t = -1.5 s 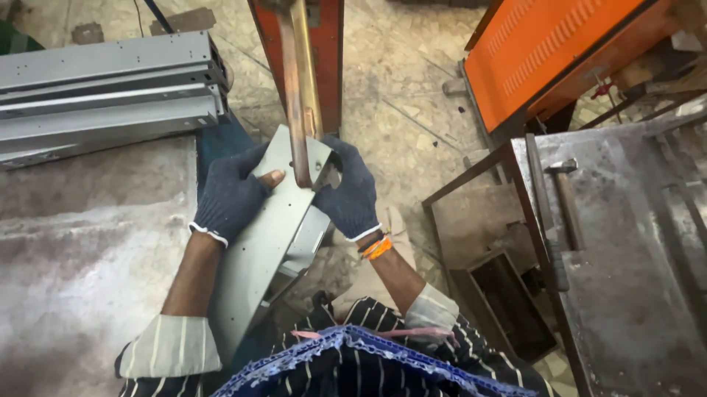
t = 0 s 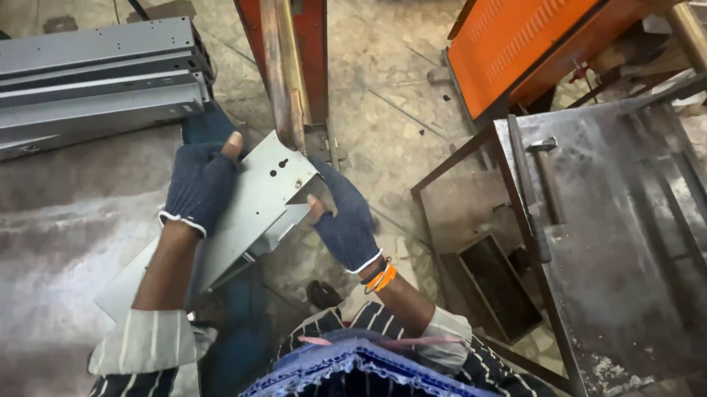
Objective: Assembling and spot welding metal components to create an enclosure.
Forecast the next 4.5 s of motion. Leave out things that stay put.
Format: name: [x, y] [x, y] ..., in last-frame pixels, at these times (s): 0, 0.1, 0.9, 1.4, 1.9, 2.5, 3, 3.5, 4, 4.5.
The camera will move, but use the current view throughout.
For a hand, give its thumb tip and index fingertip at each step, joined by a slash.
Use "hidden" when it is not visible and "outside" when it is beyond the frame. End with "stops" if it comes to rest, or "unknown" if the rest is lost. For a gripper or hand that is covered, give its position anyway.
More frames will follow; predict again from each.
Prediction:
grey sheet-metal enclosure frame: [221, 234] [230, 239] [321, 279] [360, 233] [431, 221] [590, 254] [699, 216] outside outside outside
small flat metal strip: hidden hidden [361, 195] [413, 160] [441, 118] [419, 126] [492, 179] [515, 174] [549, 147] [534, 156]
left hand: [238, 138]/[233, 172] [236, 143]/[236, 179] [353, 198]/[336, 172] [411, 167]/[403, 180] [449, 130]/[438, 141] [435, 127]/[428, 136] [493, 158]/[498, 187] [526, 169]/[524, 190] [560, 154]/[561, 170] [548, 166]/[547, 177]
right hand: [312, 203]/[317, 163] [320, 192]/[321, 165] [376, 184]/[369, 174] [433, 242]/[437, 223] [473, 247]/[485, 248] [593, 214]/[624, 238] [700, 134]/outside [702, 145]/outside outside outside

